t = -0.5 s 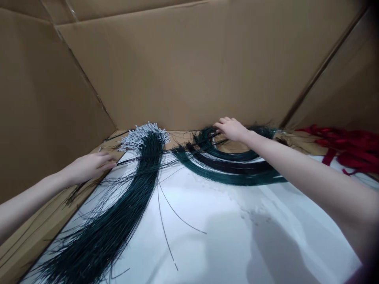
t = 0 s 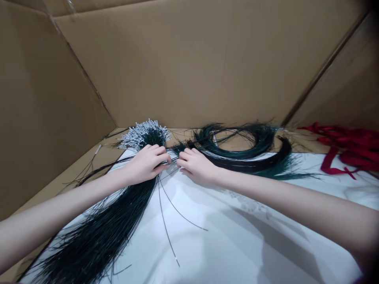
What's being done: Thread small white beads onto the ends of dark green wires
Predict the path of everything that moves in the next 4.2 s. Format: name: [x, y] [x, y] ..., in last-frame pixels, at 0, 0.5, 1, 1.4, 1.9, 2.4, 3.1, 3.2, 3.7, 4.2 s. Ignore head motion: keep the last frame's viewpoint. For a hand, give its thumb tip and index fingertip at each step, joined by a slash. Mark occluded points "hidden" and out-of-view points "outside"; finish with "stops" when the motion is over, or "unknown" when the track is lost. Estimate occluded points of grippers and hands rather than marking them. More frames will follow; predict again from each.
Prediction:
single dark green wire: hidden hidden hidden [176, 143] [185, 145] [182, 131] [203, 117] [205, 119] [199, 133] [269, 238]
left hand: [168, 165]/[168, 164] [170, 148]/[169, 146] [171, 139]/[170, 141] [176, 140]/[172, 142] [173, 156]/[174, 158] [142, 163]/[138, 168] [125, 159]/[118, 172] [124, 163]/[119, 178] unknown
right hand: [180, 170]/[180, 169] [182, 168]/[179, 171] [183, 162]/[183, 165] [182, 144]/[181, 146] [199, 139]/[199, 144] [221, 120]/[221, 123] [246, 119]/[248, 122] [249, 122]/[251, 125] [254, 151]/[256, 152] [256, 161]/[260, 162]

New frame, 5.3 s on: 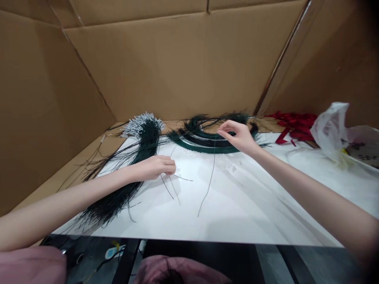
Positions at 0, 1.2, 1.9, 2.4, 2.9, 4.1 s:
single dark green wire: [214, 162] [249, 160] [245, 165] [233, 166] [241, 162] [250, 168]
left hand: [166, 166]/[168, 175] [232, 172]/[224, 176] [234, 178]/[217, 190] [217, 173]/[210, 167] [211, 172]/[205, 173] [213, 170]/[207, 174]
right hand: [217, 132]/[220, 133] [230, 157]/[224, 142] [228, 164]/[214, 173] [221, 169]/[223, 186] [213, 180]/[204, 198] [211, 180]/[210, 193]

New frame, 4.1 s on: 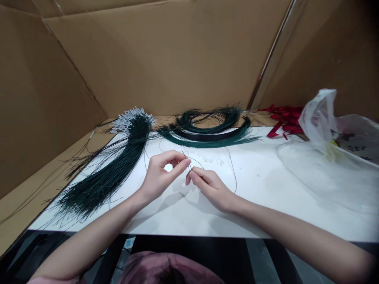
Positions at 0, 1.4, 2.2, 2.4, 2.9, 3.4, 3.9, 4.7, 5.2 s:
single dark green wire: [230, 159] [190, 156] [300, 151] [295, 151] [276, 151] [284, 150] [259, 156] [230, 177] [236, 166]
left hand: [191, 162]/[187, 167] [199, 186]/[198, 186] [243, 168]/[244, 170] [244, 173]/[243, 176] [272, 183]/[270, 187] unknown
right hand: [190, 172]/[190, 186] [209, 149]/[211, 161] [303, 45]/[302, 78] [302, 57]/[302, 82] [262, 83]/[263, 105] [257, 90]/[256, 110] [247, 103]/[249, 120] [212, 156]/[217, 168] [202, 177]/[206, 184]

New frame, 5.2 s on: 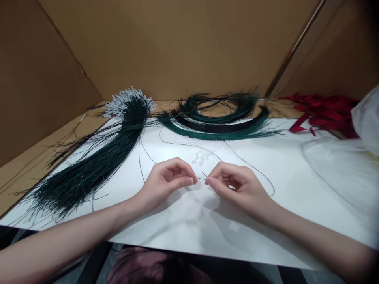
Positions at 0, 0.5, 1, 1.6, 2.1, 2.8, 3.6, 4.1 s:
left hand: [197, 181]/[192, 178] [200, 187]/[196, 183] [200, 191]/[194, 181] [202, 192]/[194, 177] [202, 192]/[194, 176] [202, 192]/[197, 179] [202, 194]/[198, 176] [202, 188]/[193, 171]
right hand: [207, 179]/[211, 189] [207, 186]/[214, 195] [206, 187]/[215, 198] [207, 190]/[215, 200] [207, 191]/[216, 200] [209, 192]/[217, 202] [206, 188]/[210, 199] [205, 186]/[209, 197]

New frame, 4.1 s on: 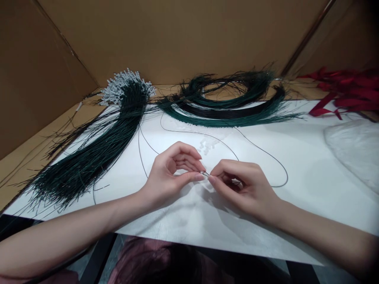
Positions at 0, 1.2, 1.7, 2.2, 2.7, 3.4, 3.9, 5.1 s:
single dark green wire: [271, 157] [271, 157] [271, 157] [270, 157] [274, 157] [278, 157] stops
left hand: [208, 180]/[198, 160] [209, 180]/[199, 160] [209, 181]/[200, 164] [205, 178]/[201, 162] [205, 176]/[203, 165] [204, 172]/[201, 160] [203, 169]/[199, 158] [200, 155]/[197, 157]
right hand: [212, 177]/[216, 189] [213, 182]/[215, 192] [213, 182]/[215, 192] [212, 178]/[212, 187] [214, 178]/[209, 180] [212, 176]/[209, 182] [213, 175]/[213, 183] [213, 173]/[214, 180]

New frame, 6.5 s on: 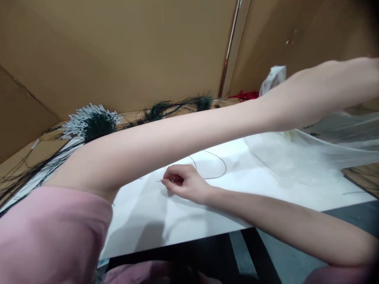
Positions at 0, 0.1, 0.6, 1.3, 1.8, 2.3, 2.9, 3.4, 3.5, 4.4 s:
single dark green wire: [220, 160] [219, 159] [205, 159] [196, 158] stops
small white bead: hidden hidden [153, 171] [156, 178] [156, 178] [158, 179] [159, 178] stops
left hand: [342, 95]/[340, 109] [289, 106]/[289, 114] [154, 170]/[152, 164] [159, 176]/[155, 170] [159, 177]/[155, 169] [161, 179]/[156, 170] [161, 178]/[156, 171] [160, 177]/[155, 169] [160, 177]/[155, 169] [161, 178]/[157, 173]

